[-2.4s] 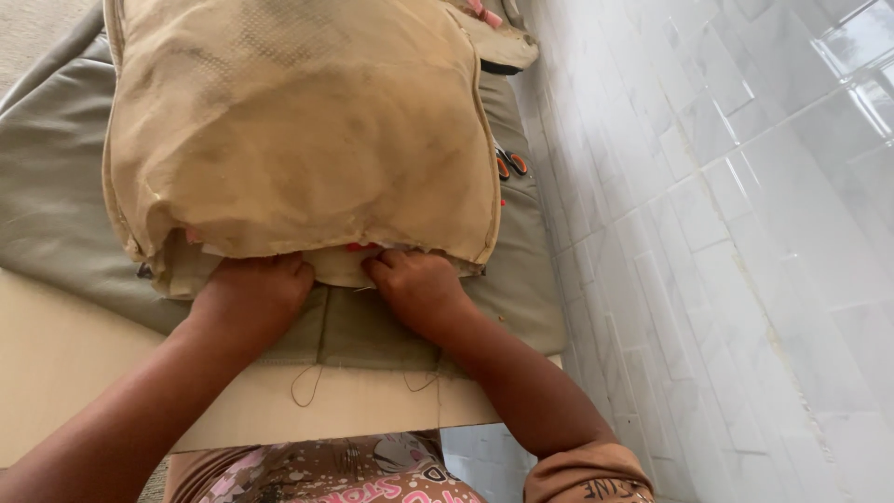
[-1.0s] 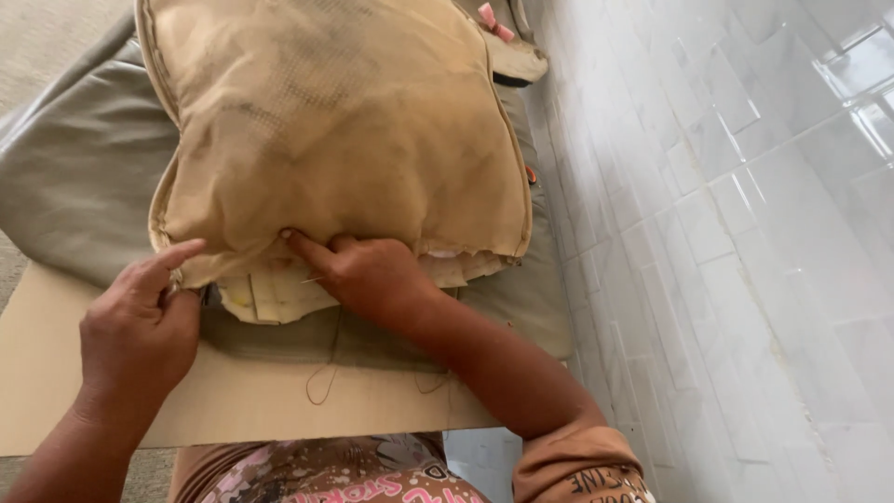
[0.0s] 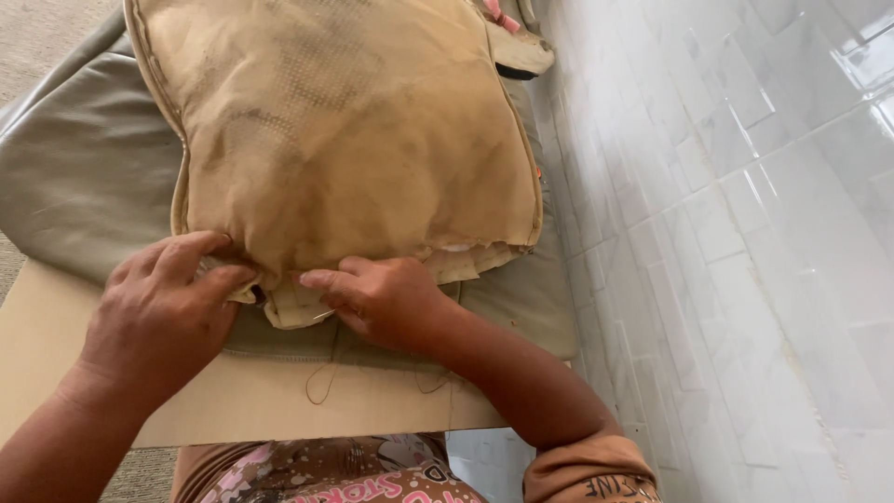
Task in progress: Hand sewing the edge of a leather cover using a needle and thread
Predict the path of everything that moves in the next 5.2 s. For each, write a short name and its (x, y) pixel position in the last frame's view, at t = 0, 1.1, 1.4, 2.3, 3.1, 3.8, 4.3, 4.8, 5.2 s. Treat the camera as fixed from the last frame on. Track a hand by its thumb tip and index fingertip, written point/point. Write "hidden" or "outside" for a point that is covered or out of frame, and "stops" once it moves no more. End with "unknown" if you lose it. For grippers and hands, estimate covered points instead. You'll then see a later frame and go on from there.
sewing needle with thread: (324, 317) (320, 358) (334, 258) (350, 243) (310, 298) (314, 292) (316, 285) (321, 281) (329, 300)
left hand: (224, 289)/(249, 273) (218, 289)/(217, 301) (273, 300)/(271, 285) (274, 219)/(286, 231) (301, 251)/(295, 251) (308, 270)/(298, 260) (295, 256)/(293, 238) (271, 229)/(252, 208) (211, 225)/(185, 206)
right hand: (328, 297)/(306, 281) (340, 322)/(325, 329) (344, 246)/(329, 226) (344, 239)/(340, 209) (319, 296)/(310, 257) (314, 280)/(313, 251) (314, 274)/(314, 267) (317, 285)/(311, 246) (360, 292)/(350, 288)

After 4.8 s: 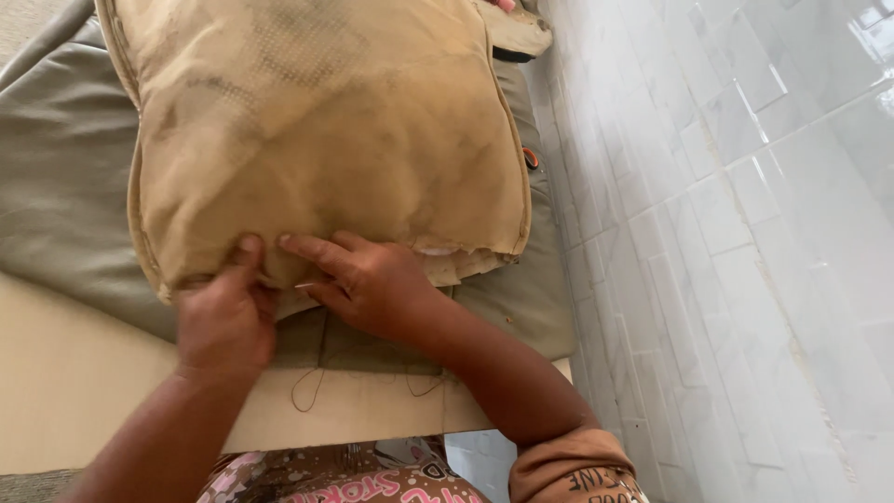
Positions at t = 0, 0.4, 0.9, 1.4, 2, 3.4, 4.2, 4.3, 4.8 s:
tan leather cover: (319, 140) (307, 140) (307, 140) (306, 140) (302, 137) (306, 139) (316, 142) (317, 146) (349, 123)
sewing needle with thread: (306, 285) (318, 302) (343, 309) (354, 302) (354, 313) hidden hidden hidden hidden
left hand: (251, 231)/(230, 209) (186, 228)/(159, 209) (345, 322)/(332, 275) (291, 285)/(299, 292) (309, 268)/(305, 267) (423, 257)/(416, 266) (191, 189)/(160, 195) (200, 189)/(122, 131) (198, 186)/(145, 142)
right hand: (302, 289)/(294, 248) (350, 292)/(340, 289) (366, 289)/(363, 291) (369, 295)/(371, 288) (357, 294)/(365, 284) (491, 242)/(470, 223) (500, 215)/(519, 236) (498, 216)/(522, 242) (581, 142)/(582, 119)

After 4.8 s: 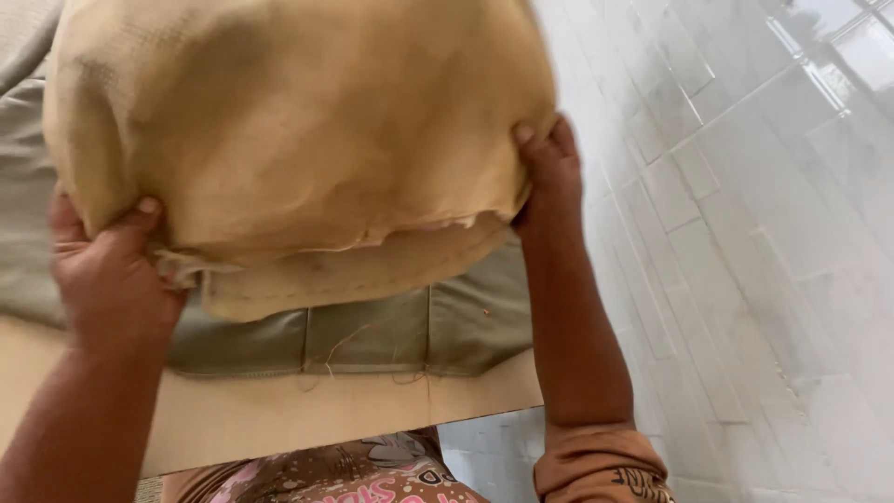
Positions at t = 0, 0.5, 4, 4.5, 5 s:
tan leather cover: (300, 133) (333, 74) hidden (227, 146) (233, 145)
small white glue tube: hidden hidden (485, 208) (435, 239) (438, 239)
left hand: (160, 205)/(102, 166) (429, 193)/(424, 178) unknown
right hand: (517, 133)/(520, 113) (157, 67)/(196, 91) (473, 225)/(479, 229) (437, 236)/(438, 233) (440, 239)/(427, 222)

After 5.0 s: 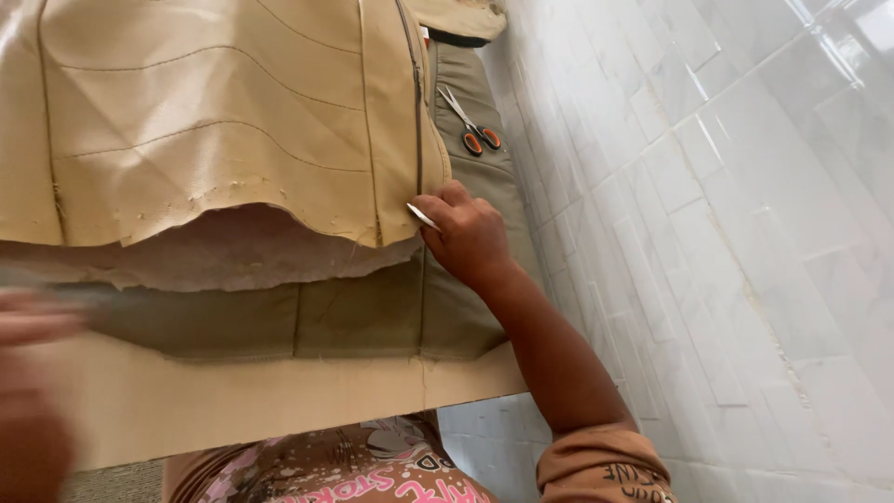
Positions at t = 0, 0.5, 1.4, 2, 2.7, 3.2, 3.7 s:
tan leather cover: (217, 126) (236, 128) (232, 129) (200, 149) stops
orange and black scissors: (471, 127) (471, 127) (504, 157) (417, 300) (378, 278) (354, 277) (351, 283)
small white glue tube: (425, 218) (453, 237) (431, 242) stops
left hand: (39, 349)/(71, 314) (389, 363)/(415, 338) (371, 243)/(385, 263) (313, 285)/(329, 298) (318, 277)/(322, 297) (314, 278)/(313, 297) (309, 285)/(305, 301)
right hand: (432, 222)/(418, 204) (440, 248)/(450, 224) (502, 180)/(506, 183) (431, 326)/(434, 323) (398, 305)/(402, 300) (346, 302)/(325, 287) (376, 306)/(385, 307)

